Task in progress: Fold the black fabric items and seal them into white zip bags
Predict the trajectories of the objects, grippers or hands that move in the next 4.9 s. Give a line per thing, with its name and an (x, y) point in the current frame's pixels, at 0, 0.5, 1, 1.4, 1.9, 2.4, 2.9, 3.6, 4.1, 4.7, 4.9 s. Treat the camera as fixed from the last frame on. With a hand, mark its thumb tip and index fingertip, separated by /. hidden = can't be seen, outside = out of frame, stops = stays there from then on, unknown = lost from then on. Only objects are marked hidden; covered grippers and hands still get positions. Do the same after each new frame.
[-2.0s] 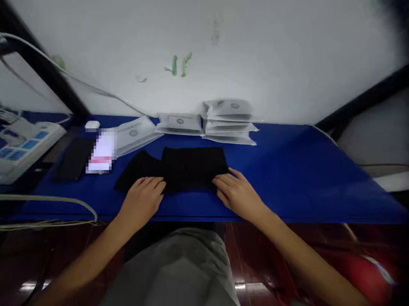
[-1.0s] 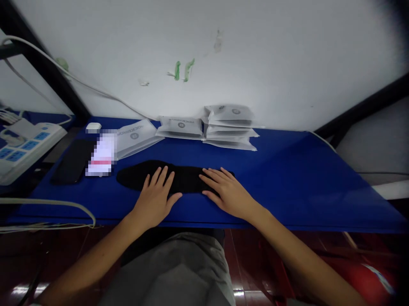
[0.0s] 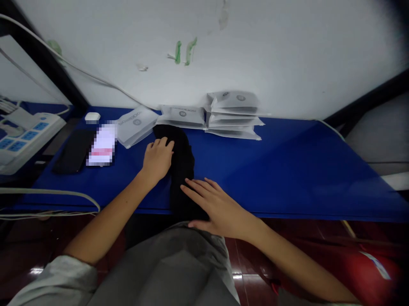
black fabric item: (182, 170) (181, 168) (180, 172) (178, 173) (175, 169) (173, 157) (173, 153) (172, 160) (172, 159) (172, 155) (165, 153)
left hand: (171, 150)/(174, 144) (180, 194)/(184, 179) (171, 216)/(183, 210) (171, 212)/(181, 205) (173, 192)/(176, 181) (163, 155)/(160, 140) (171, 182)/(173, 164) (160, 151)/(160, 145) (161, 146)/(160, 140) (163, 139)/(161, 138) (160, 141)/(158, 138)
right hand: (189, 225)/(180, 187) (192, 218)/(180, 195) (198, 215)/(184, 206) (199, 212)/(185, 207) (195, 190)/(185, 181) (184, 155)/(182, 138) (185, 184)/(178, 165) (181, 148)/(176, 141) (179, 147)/(173, 142) (171, 136)/(169, 136) (164, 146)/(165, 143)

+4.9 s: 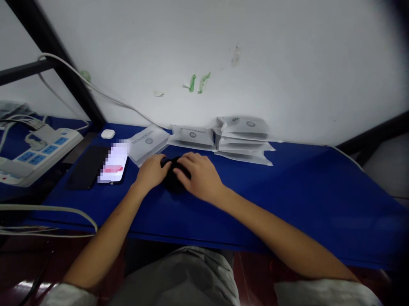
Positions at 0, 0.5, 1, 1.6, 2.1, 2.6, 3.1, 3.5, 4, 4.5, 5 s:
black fabric item: (175, 176) (178, 176) (180, 177) (200, 181) (217, 181) (217, 181) (217, 181) (217, 181) (202, 191) (196, 240) (185, 205)
frosted white Rockbros zip bag: (148, 144) (148, 144) (147, 140) (140, 150) (164, 172) (164, 174) (166, 168) (165, 166) (163, 163) (163, 164) (171, 164)
left hand: (170, 162)/(168, 157) (171, 174)/(170, 169) (155, 156)/(153, 152) (144, 160)/(145, 163) (153, 186)/(159, 185) (166, 202)/(177, 189) (157, 182)/(159, 176) (159, 176)/(162, 178) (159, 172)/(161, 174) (161, 173)/(162, 175) (169, 178)/(172, 180)
right hand: (175, 169)/(175, 165) (180, 184)/(179, 166) (183, 189)/(179, 171) (204, 195)/(199, 174) (179, 191)/(175, 188) (176, 190)/(174, 183) (180, 181)/(168, 167) (184, 196)/(181, 189) (202, 217)/(200, 186) (208, 251)/(189, 236) (189, 214)/(179, 210)

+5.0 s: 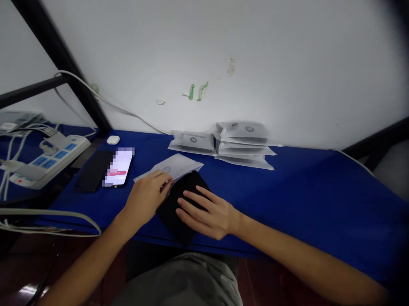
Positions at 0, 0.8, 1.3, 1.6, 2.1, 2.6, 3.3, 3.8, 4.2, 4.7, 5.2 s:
black fabric item: (182, 207) (178, 198) (170, 189) (171, 188) hidden hidden hidden (190, 176) (186, 177) hidden hidden
frosted white Rockbros zip bag: (171, 168) (164, 162) (165, 160) (160, 167) (165, 168) (170, 168) (171, 175) (190, 184) (178, 185) (186, 183) (182, 184)
left hand: (170, 182)/(172, 183) (171, 182)/(175, 182) (155, 180)/(157, 180) (159, 189)/(163, 187) (175, 184)/(182, 178) (159, 187)/(165, 182) (148, 191)/(154, 184) (154, 179)/(155, 175) (159, 179)/(162, 177) (160, 180)/(164, 183) (160, 178)/(163, 177)
right hand: (187, 217)/(177, 212) (177, 198)/(169, 194) (180, 185)/(169, 178) (177, 183)/(167, 174) (173, 183)/(169, 183) (167, 185)/(160, 176) (200, 190)/(192, 184) (223, 171)/(224, 173) (185, 183)/(177, 174) (168, 182)/(169, 186) (189, 175)/(189, 181)

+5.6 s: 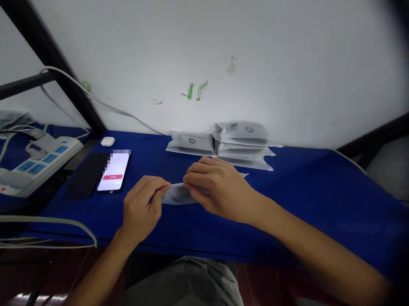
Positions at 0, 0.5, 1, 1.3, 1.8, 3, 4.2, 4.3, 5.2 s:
frosted white Rockbros zip bag: (182, 193) (185, 186) (195, 208) (192, 201) (190, 198) (191, 194) (237, 198) (245, 192) (254, 126)
left hand: (162, 184)/(169, 187) (146, 177)/(152, 178) (165, 222)/(172, 213) (176, 223)/(179, 195) (173, 218)/(173, 190) (162, 188)/(163, 187) (209, 182)/(208, 187) (217, 177)/(216, 183) (227, 119)/(227, 124)
right hand: (190, 185)/(188, 189) (226, 174)/(222, 177) (228, 226)/(224, 216) (214, 223)/(207, 195) (217, 216)/(208, 199) (220, 192)/(216, 193) (272, 203)/(268, 208) (283, 199)/(278, 203) (285, 131)/(283, 135)

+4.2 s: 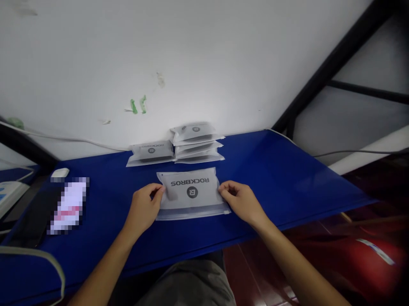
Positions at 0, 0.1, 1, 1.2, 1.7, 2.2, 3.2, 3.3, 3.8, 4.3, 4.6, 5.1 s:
frosted white Rockbros zip bag: (192, 194) (197, 186) (198, 126) (198, 126) (196, 127) stops
frosted white Rockbros zip bag: (151, 153) (151, 153) (151, 153) (151, 153) (151, 153) (151, 153) (151, 153) (151, 152) (151, 152) (147, 157) (143, 164) (139, 182)
left hand: (164, 187)/(166, 192) (169, 181)/(172, 186) (175, 125)/(177, 129) (176, 125)/(178, 130) (174, 128)/(176, 130) (160, 126)/(159, 125) (136, 169)/(138, 160) (135, 168)/(138, 163) (134, 166)/(137, 167) (129, 173)/(133, 173) (133, 180)/(137, 180) (132, 199)/(138, 201)
right hand: (220, 189)/(220, 194) (226, 184)/(226, 188) (222, 126)/(221, 129) (221, 126)/(221, 129) (218, 126)/(217, 129) (218, 119)/(215, 116) (155, 168)/(154, 164) (156, 166)/(154, 164) (156, 165)/(154, 164) (152, 170)/(151, 171) (148, 179)/(147, 180) (159, 197)/(157, 199)

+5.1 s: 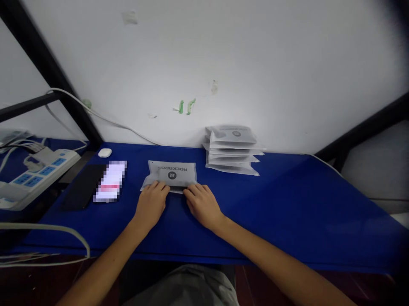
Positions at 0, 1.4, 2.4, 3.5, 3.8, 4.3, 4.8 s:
frosted white Rockbros zip bag: (171, 176) (165, 183) (179, 177) (181, 180) stops
left hand: (165, 191)/(168, 194) (192, 200)/(193, 199) (150, 192)/(153, 190) (158, 166)/(158, 166) stops
right hand: (189, 196)/(185, 197) (200, 198)/(192, 200) (217, 188)/(208, 187) (215, 185)/(212, 186) (214, 184)/(212, 186) (212, 187)/(210, 189) (211, 188)/(209, 190)

